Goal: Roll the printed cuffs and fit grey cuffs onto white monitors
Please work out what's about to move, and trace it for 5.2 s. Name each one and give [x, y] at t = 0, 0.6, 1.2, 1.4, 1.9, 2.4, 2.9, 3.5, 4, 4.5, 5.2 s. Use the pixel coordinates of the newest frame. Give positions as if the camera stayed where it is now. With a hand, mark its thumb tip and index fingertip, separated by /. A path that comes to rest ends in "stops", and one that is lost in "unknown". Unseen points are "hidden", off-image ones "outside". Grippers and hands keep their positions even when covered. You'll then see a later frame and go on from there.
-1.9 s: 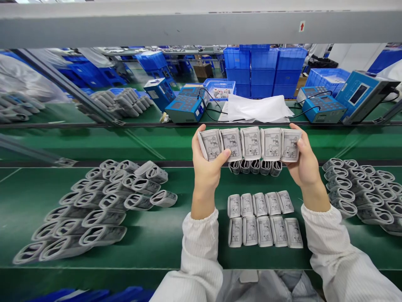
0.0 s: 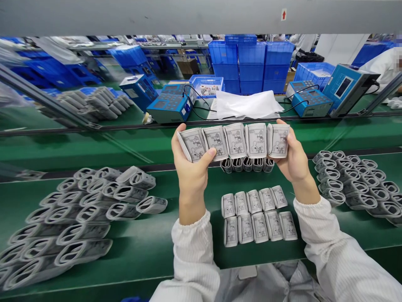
row of five grey printed cuffs: [235, 141] [237, 150] [245, 181] stops
row of five grey printed cuffs: [254, 201] [254, 201] [254, 200] [252, 197] [240, 156] [248, 156] [247, 156] [247, 157] [246, 158] [245, 158] [248, 155]
left hand: [215, 149]/[183, 126] [215, 153]/[195, 133] [228, 201]/[224, 193] [232, 200]/[225, 183] [212, 154]/[208, 128] [218, 165]/[212, 142] [210, 165]/[204, 143] [206, 164]/[201, 142] [205, 163]/[201, 142] [202, 163]/[200, 141] [211, 159]/[199, 141]
right hand: [285, 131]/[276, 120] [269, 150]/[272, 133] [276, 189]/[278, 184] [273, 190]/[276, 176] [289, 148]/[308, 115] [289, 148]/[302, 118] [287, 146]/[296, 121] [287, 147]/[296, 122] [288, 145]/[297, 122] [287, 147]/[295, 122] [278, 147]/[292, 123]

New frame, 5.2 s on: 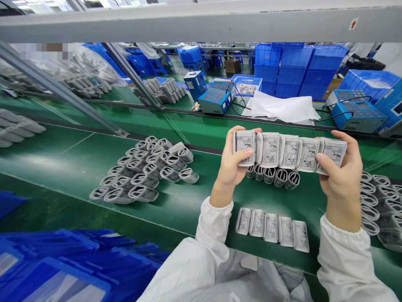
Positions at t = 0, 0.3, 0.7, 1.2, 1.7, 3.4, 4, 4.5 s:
row of five grey printed cuffs: [290, 151] [289, 152] [286, 152] [284, 152] [283, 152] [281, 154] [271, 188] [271, 188]
row of five grey printed cuffs: [271, 228] [271, 228] [271, 228] [271, 228] [271, 228] [271, 228] [271, 228] [269, 218]
left hand: [252, 148]/[242, 132] [251, 148]/[242, 132] [247, 147]/[239, 129] [245, 146]/[237, 129] [244, 147]/[237, 128] [243, 144]/[238, 128] [244, 209]/[241, 188] [252, 233]/[251, 200]
right hand: [312, 153]/[333, 133] [312, 154]/[333, 133] [312, 155]/[333, 133] [314, 154]/[330, 135] [318, 154]/[328, 135] [337, 146]/[325, 136] [304, 218]/[305, 204] unknown

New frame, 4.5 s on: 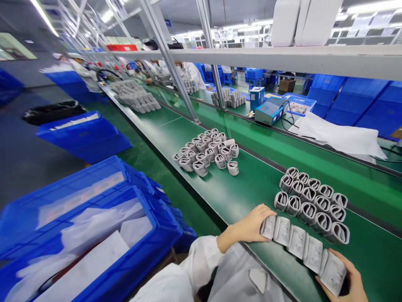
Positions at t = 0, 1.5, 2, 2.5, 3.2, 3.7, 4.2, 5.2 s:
row of five grey printed cuffs: [298, 242] [378, 180] [380, 181] [375, 180] [368, 178] [364, 178] [369, 179] [370, 179]
left hand: [272, 249]/[279, 215] [306, 163]/[307, 139] [308, 163]/[308, 140] [306, 162]/[304, 139] [316, 166]/[297, 141] [313, 167]/[295, 140] [312, 166]/[294, 139] [309, 167]/[293, 140]

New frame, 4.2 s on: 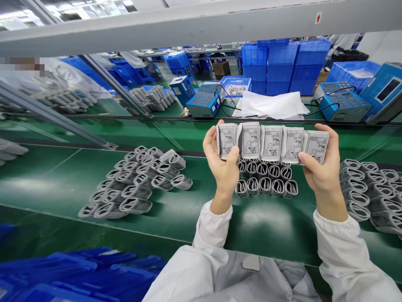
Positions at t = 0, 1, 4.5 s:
row of five grey printed cuffs: [263, 170] [263, 170] [246, 189]
row of five grey printed cuffs: [266, 186] [266, 186] [257, 192]
row of five grey printed cuffs: [272, 143] [270, 143] [269, 194]
row of five grey printed cuffs: [264, 163] [264, 163] [235, 181]
right hand: [295, 155]/[315, 128] [295, 157]/[314, 129] [257, 182]/[263, 167]

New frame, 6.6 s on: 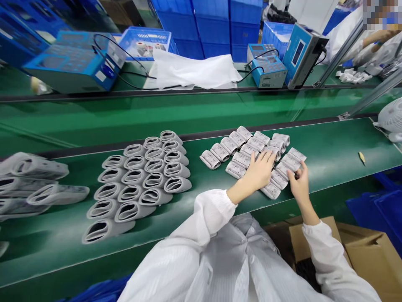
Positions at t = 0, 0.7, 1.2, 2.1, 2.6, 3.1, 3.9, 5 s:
row of five grey printed cuffs: [226, 147] [223, 137] [228, 135] [249, 111] [248, 107] [247, 107] [242, 109] [241, 105]
row of five grey printed cuffs: [267, 159] [246, 166] stops
row of five grey printed cuffs: [284, 174] [255, 184] stops
left hand: [269, 172]/[278, 157] [222, 157]/[210, 144] [211, 142]/[197, 135] [213, 126]/[208, 98] [211, 126]/[204, 95] [210, 126]/[203, 95] [221, 119]/[201, 101] [215, 117]/[195, 100]
right hand: [288, 171]/[299, 161] [272, 207]/[275, 177] [247, 129]/[250, 126] [272, 105]/[279, 95] [275, 104]/[279, 95] [275, 104]/[279, 96] [269, 106]/[276, 96] [271, 105]/[276, 97]

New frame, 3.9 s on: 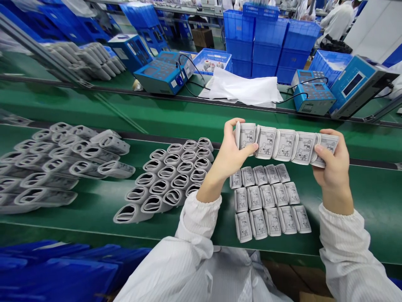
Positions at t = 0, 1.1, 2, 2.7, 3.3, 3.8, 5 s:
row of five grey printed cuffs: [285, 145] [286, 144] [286, 144] [258, 158] [261, 163] stops
row of five grey printed cuffs: [259, 175] [259, 175] [259, 175] [259, 175] [268, 165] [295, 137] [294, 139]
left hand: [257, 146]/[243, 124] [252, 143]/[238, 121] [252, 141]/[237, 122] [240, 164]/[240, 150] [246, 178]/[231, 151] [263, 161]/[238, 113] [260, 161]/[237, 116]
right hand: [313, 144]/[322, 134] [316, 144]/[322, 134] [343, 133]/[319, 133] [279, 161]/[283, 147] [297, 162]/[301, 144] [321, 147]/[344, 122] [329, 149]/[358, 123]

